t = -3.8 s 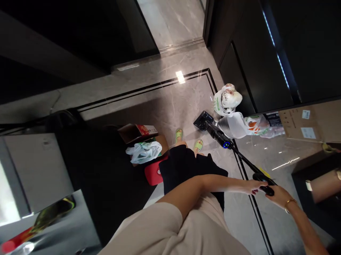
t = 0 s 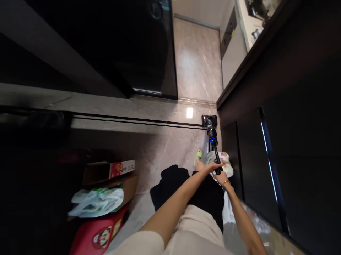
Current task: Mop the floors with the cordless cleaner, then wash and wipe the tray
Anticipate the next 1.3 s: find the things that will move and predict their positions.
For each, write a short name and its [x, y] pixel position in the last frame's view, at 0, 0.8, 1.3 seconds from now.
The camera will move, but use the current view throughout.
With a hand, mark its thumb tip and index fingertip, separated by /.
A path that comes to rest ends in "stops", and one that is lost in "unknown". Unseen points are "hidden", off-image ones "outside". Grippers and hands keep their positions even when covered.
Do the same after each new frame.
black cordless floor cleaner: hidden [199, 112] [156, 100]

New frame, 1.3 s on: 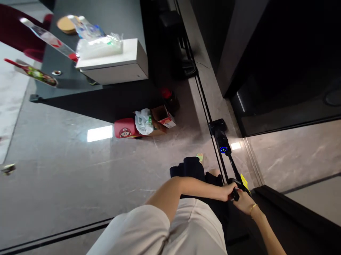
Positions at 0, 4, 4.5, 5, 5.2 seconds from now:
black cordless floor cleaner: [224, 148] [206, 35] [205, 19] [204, 25] [204, 31]
left hand: [237, 188]/[238, 189] [216, 47]/[216, 50] [215, 30]/[216, 34] [216, 34]/[215, 40] [219, 34]/[218, 43]
right hand: [236, 200]/[232, 197] [212, 49]/[214, 50] [212, 30]/[213, 32] [211, 36]/[213, 39] [212, 43]/[215, 46]

